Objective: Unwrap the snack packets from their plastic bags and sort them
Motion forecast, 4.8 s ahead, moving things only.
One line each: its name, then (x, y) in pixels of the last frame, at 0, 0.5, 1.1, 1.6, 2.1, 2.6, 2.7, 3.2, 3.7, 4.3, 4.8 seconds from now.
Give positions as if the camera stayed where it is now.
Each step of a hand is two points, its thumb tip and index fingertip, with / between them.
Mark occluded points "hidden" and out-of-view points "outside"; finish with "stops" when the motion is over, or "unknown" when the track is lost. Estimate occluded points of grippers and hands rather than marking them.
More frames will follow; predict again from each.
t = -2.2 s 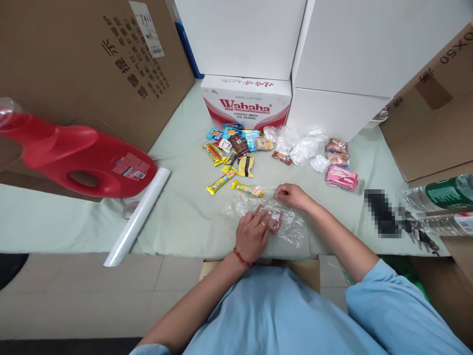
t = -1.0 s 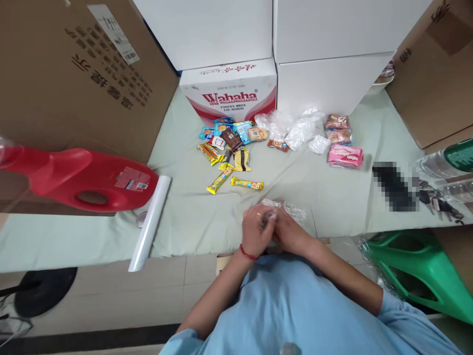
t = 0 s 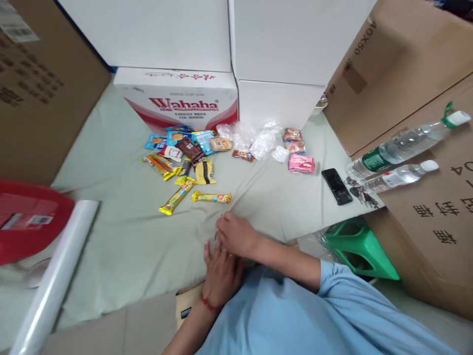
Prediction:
reddish-brown snack packet: (239, 217) (237, 214) (306, 179) stops
clear plastic wrap: (244, 218) (237, 214) (306, 179) stops
clear plastic wrap: (280, 154) (280, 154) (280, 154) (280, 154) (280, 154) (279, 153) (274, 170) (266, 209) (252, 217) (249, 221) (245, 229)
left hand: (238, 256)/(241, 244) (194, 261)/(199, 254) (201, 246)/(202, 239) (200, 247)/(202, 242) (196, 255)/(199, 248) (188, 262)/(191, 254) (189, 266)/(191, 258) (266, 229)/(259, 221) (251, 222)/(251, 226) (230, 227)/(229, 232) (233, 227)/(231, 233)
right hand: (216, 232)/(218, 230) (223, 229)/(221, 226) (310, 179)/(314, 182) (298, 161)/(295, 159) (278, 179)/(279, 181) (277, 161)/(277, 163) (277, 170)/(279, 173) (271, 213)/(274, 214) (255, 223)/(258, 226) (261, 217)/(264, 223) (261, 223)/(264, 229)

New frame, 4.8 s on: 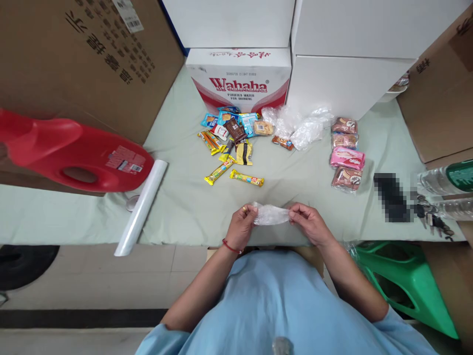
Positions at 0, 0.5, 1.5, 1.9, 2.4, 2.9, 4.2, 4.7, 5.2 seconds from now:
clear plastic wrap: (271, 214) (267, 215) (286, 216) (284, 219) (272, 211) (252, 207) (257, 202) (264, 205) (273, 207)
left hand: (260, 209)/(257, 214) (259, 209)/(256, 216) (264, 240)/(272, 241) (280, 217)/(278, 219) (251, 203)/(253, 208) (230, 198)/(232, 206) (236, 196)/(244, 205) (240, 192)/(240, 204) (234, 205)/(232, 211)
right hand: (289, 213)/(290, 220) (278, 220)/(270, 218) (302, 194)/(302, 199) (293, 195)/(293, 204) (289, 199)/(285, 193) (279, 207)/(277, 210) (277, 215)/(279, 214) (296, 209)/(296, 209) (320, 200)/(318, 198)

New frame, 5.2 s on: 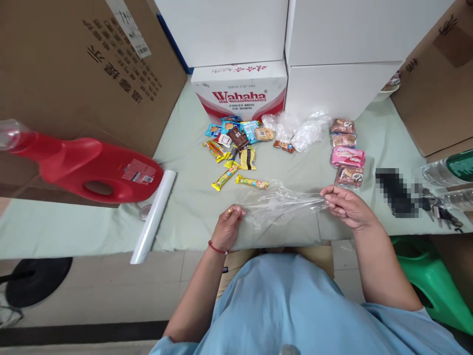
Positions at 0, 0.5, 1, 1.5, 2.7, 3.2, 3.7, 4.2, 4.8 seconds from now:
clear plastic wrap: (279, 208) (268, 200) (268, 200) (271, 202) (276, 203) (283, 219) (294, 206) (299, 205) (285, 204)
right hand: (325, 197)/(323, 196) (306, 195)/(295, 202) (288, 204)/(292, 210) (281, 215)/(288, 220) (295, 212)/(297, 218) (303, 262)/(293, 256) (328, 181)/(327, 182) (345, 179)/(342, 180) (292, 188)/(295, 188)

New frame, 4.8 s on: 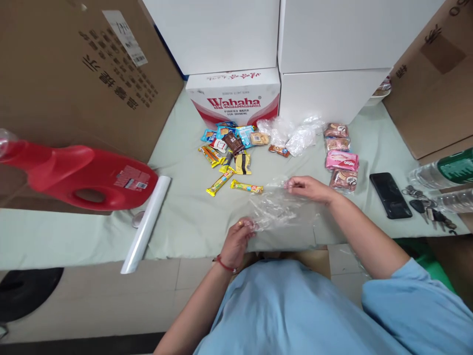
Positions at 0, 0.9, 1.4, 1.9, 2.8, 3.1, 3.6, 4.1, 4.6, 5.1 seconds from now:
clear plastic wrap: (279, 209) (265, 218) (274, 220) (275, 217) (266, 223) (266, 224) (266, 221) (270, 223) (273, 219) (269, 221)
left hand: (255, 226)/(250, 229) (247, 215)/(242, 221) (242, 207)/(239, 214) (241, 213)/(239, 204) (229, 217)/(217, 206) (226, 209)/(226, 218) (229, 203)/(229, 210) (241, 213)/(241, 202) stops
right hand: (286, 192)/(289, 193) (281, 195)/(290, 196) (303, 192)/(303, 187) (297, 203)/(300, 193) (296, 200)/(298, 200) (294, 201)/(296, 201) (298, 200)/(299, 200) (299, 199)/(301, 201) (299, 185)/(305, 178) (290, 176)/(290, 177)

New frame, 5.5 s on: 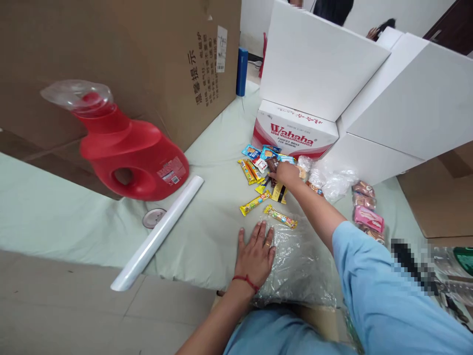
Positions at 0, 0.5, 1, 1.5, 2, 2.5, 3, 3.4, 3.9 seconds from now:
dark brown snack packets: (273, 165) (273, 169) (326, 203) (343, 224) (331, 217) (342, 223) (292, 244) (292, 247) (295, 241)
right hand: (271, 173)/(280, 167) (270, 184)/(278, 176) (327, 209)/(327, 209) (344, 232)/(348, 229) (331, 227)/(339, 221) (340, 237)/(342, 221) (300, 256)/(292, 238) (301, 258)/(293, 242) (305, 253)/(298, 241)

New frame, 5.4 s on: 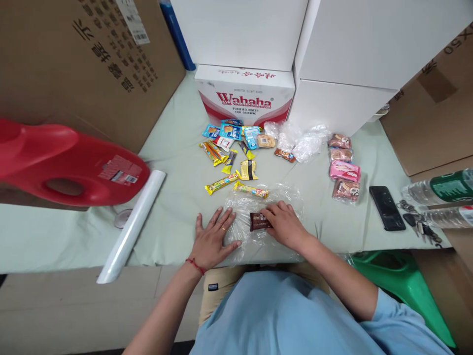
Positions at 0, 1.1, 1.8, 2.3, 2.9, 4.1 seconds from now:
clear plastic wrap: (260, 229) (260, 229) (269, 215) (264, 218) (255, 219) (266, 215)
left hand: (237, 238)/(236, 214) (207, 215)/(206, 209) (255, 224)/(260, 214) (237, 206)/(233, 196) (227, 203)/(224, 203) (267, 239)/(274, 224)
right hand: (266, 227)/(260, 213) (300, 196)/(298, 189) (264, 201)/(256, 200) (270, 222)/(252, 223) (268, 226)/(253, 226) (277, 209)/(275, 208)

